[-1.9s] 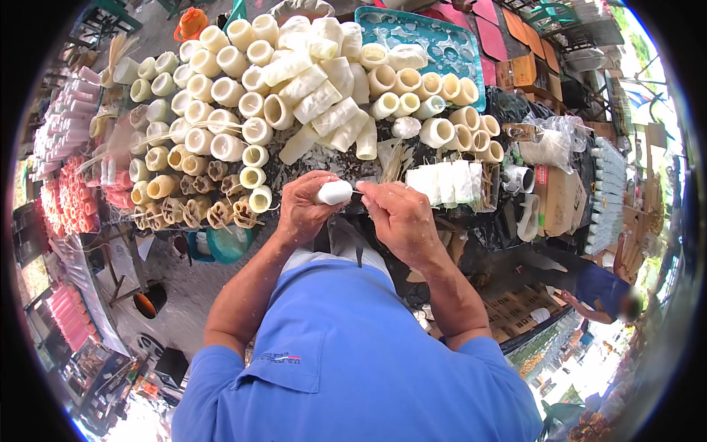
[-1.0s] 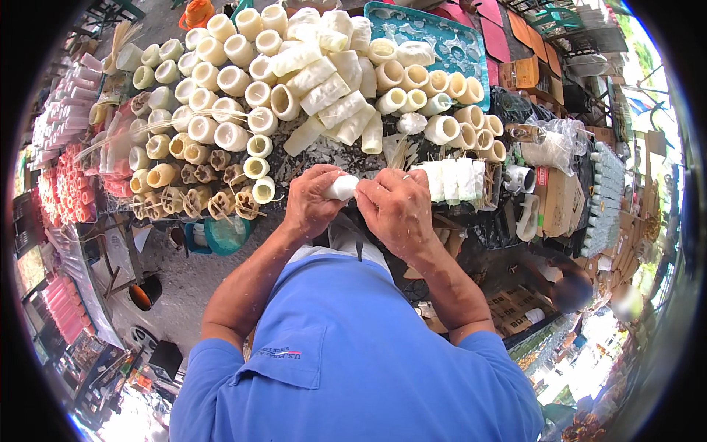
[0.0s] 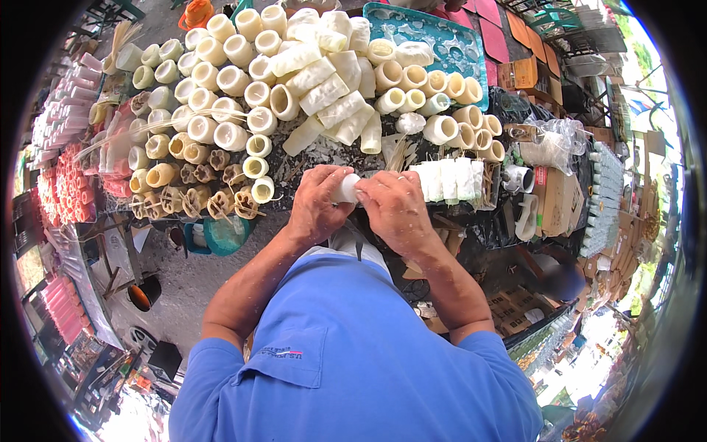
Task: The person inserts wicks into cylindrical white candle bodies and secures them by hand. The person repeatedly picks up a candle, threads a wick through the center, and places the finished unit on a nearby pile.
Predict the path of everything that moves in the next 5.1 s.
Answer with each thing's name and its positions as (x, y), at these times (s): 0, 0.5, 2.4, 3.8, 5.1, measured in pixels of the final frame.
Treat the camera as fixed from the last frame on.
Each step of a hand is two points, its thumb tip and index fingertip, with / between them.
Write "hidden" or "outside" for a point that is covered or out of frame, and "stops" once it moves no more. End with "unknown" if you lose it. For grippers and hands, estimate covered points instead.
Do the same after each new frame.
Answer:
white cylindrical candle mold: (346, 189) (349, 190) (350, 191) (333, 175) (351, 185)
left hand: (351, 200)/(352, 172) (353, 200)/(355, 171) (356, 206)/(355, 172) (320, 158)/(340, 155) (322, 168)/(331, 165)
right hand: (362, 193)/(361, 190) (364, 195)/(363, 189) (377, 195)/(373, 192) (341, 179)/(344, 177) (367, 203)/(353, 188)

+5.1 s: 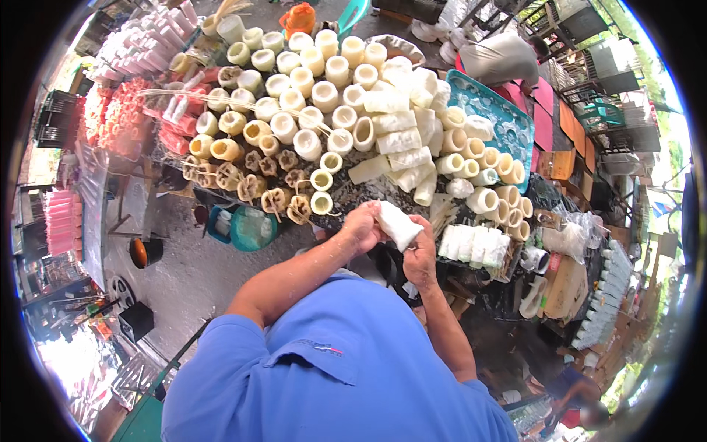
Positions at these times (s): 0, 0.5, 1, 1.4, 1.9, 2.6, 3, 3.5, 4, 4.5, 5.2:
white cylindrical candle mold: (398, 225) (396, 219) (401, 226) (399, 229) (397, 231) (390, 201) (394, 194) (392, 235) (403, 222) stops
thin candle wick: hidden hidden hidden (429, 238) (400, 245) (406, 233) (409, 228) (435, 233) (425, 211) (442, 215) (464, 222)
left hand: (376, 202)/(383, 203) (379, 209)/(380, 199) (405, 235)/(400, 203) (404, 239)/(407, 217) (404, 242)/(402, 229) (391, 178)/(392, 176) (387, 164)/(393, 165) (406, 245)/(422, 227) (421, 228)/(432, 205) (419, 209)/(428, 189) (414, 235)/(415, 216)
right hand: (407, 244)/(400, 228) (404, 246)/(403, 234) (401, 252)/(400, 236) (430, 241)/(433, 232) (412, 241)/(414, 233) (410, 235)/(402, 219) (408, 234)/(401, 234) (441, 249)/(435, 245) (453, 247)/(448, 247) (469, 239)/(462, 218) (470, 230)/(472, 221)

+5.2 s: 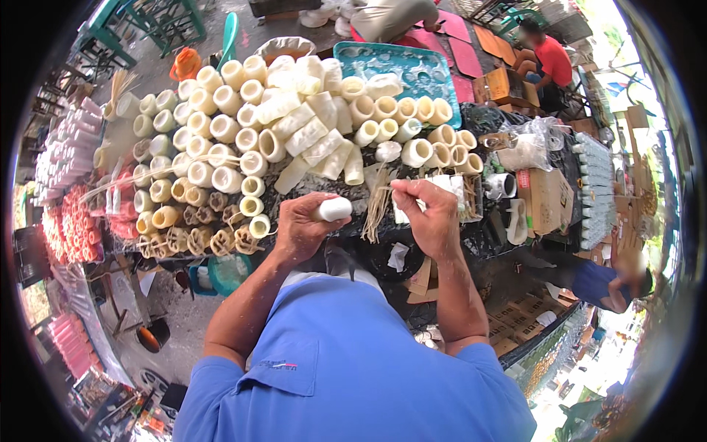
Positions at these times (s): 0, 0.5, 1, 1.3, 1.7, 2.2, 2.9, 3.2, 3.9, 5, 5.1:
thin candle wick: (387, 188) (356, 209) hidden hidden hidden hidden hidden hidden hidden (348, 216) (350, 212)
left hand: (346, 221)/(340, 202) (344, 226)/(340, 206) (340, 230)/(338, 207) (340, 231)/(337, 206) (341, 230)/(339, 206) (341, 230)/(338, 206) (350, 232)/(342, 202) stops
right hand: (396, 193)/(395, 183) (365, 220)/(361, 211) (356, 225)/(352, 218) (357, 225)/(353, 219) (355, 223)/(357, 223) (356, 223)/(356, 221) (358, 222)/(357, 220) (353, 226)/(353, 223) (354, 223)/(351, 219) (356, 219)/(353, 216) (358, 218)/(354, 215)

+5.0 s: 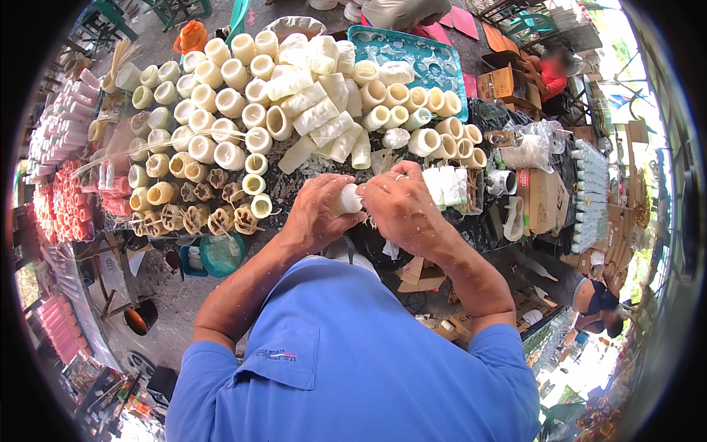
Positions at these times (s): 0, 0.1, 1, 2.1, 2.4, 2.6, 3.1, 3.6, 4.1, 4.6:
white cylindrical candle mold: (348, 199) (347, 199) (318, 164) (334, 177) (341, 184) (343, 197) (335, 198) (357, 193) (321, 171) (294, 146)
cream cylindrical candle mold: (296, 155) (296, 155) (296, 155) (296, 155) (296, 155) (296, 155) (296, 155) (294, 152) (287, 174) (284, 164)
thin candle wick: (362, 199) (364, 196) hidden hidden (305, 153) (308, 169) (367, 197) hidden hidden hidden
left hand: (360, 218)/(353, 181) (360, 219)/(352, 179) (305, 140)/(325, 140) (315, 167)/(328, 168) (323, 173)/(316, 163) (324, 184)/(317, 176) (318, 192)/(316, 191) (311, 157)/(297, 135) (292, 183)/(285, 165) (285, 176)/(283, 173)
right hand: (370, 203)/(367, 200) (372, 202)/(368, 199) (329, 172)/(328, 167) (332, 187)/(335, 175) (354, 201)/(347, 180) (358, 213)/(353, 193) (366, 206)/(364, 197) (362, 202)/(365, 184) (326, 179)/(327, 155) (297, 156)/(291, 133)

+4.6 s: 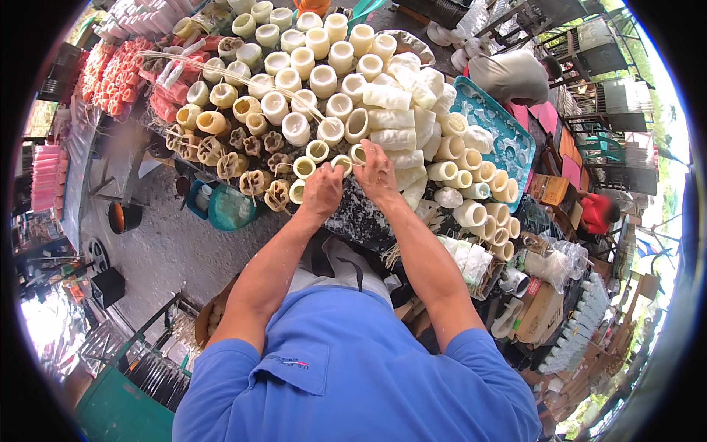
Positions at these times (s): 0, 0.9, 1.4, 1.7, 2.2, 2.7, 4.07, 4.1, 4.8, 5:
white cylindrical candle mold: (393, 139) (393, 139) (411, 157) (392, 214) (370, 188) (378, 214) (382, 238) (381, 238) (390, 236) (392, 236)
thin candle wick: hidden hidden hidden hidden hidden (424, 212) (407, 251) stops
left hand: (335, 176)/(335, 173) (341, 176)/(333, 168) (363, 222)/(353, 205) (396, 234)/(396, 195) (376, 199)/(375, 184) (382, 233)/(387, 210) (383, 255)/(393, 239) (383, 255)/(394, 239) (389, 254)/(405, 225) (389, 255)/(409, 227)
right hand: (356, 165)/(362, 141) (368, 167)/(382, 142) (422, 161)/(426, 162) (400, 213)/(389, 213) (399, 217)/(403, 212) (431, 200)/(430, 198) (410, 261)/(415, 255) (409, 260)/(414, 254) (414, 260)/(416, 248) (411, 257)/(412, 248)

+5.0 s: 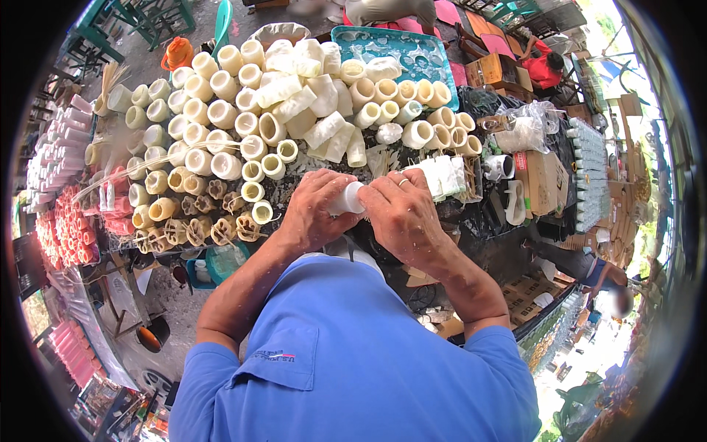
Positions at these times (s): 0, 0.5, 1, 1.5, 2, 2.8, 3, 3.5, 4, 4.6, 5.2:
white cylindrical candle mold: (347, 199) (349, 201) (348, 198) (353, 201) (347, 192) (329, 181) (334, 183) (332, 195) (324, 207) (297, 192) (280, 191)
thin candle wick: (362, 197) (363, 198) (363, 198) (336, 164) (313, 137) (298, 144) (299, 154) (362, 201) (308, 216) (304, 208) hidden
left hand: (356, 215)/(355, 181) (360, 214)/(356, 181) (357, 215)/(353, 179) (361, 216)/(359, 182) (330, 162)/(331, 163) (303, 153)/(313, 160) (301, 159)/(307, 163) (301, 183)/(311, 184) (304, 209)/(306, 206) (324, 214)/(311, 209) (285, 214)/(270, 206)
right hand: (371, 205)/(365, 198) (370, 204)/(366, 200) (374, 206)/(370, 199) (378, 205)/(373, 200) (422, 170)/(431, 155) (338, 202)/(335, 190) (356, 205)/(353, 197) (365, 212)/(369, 195) (323, 217)/(323, 197) (297, 202)/(292, 183) (284, 200)/(281, 180)

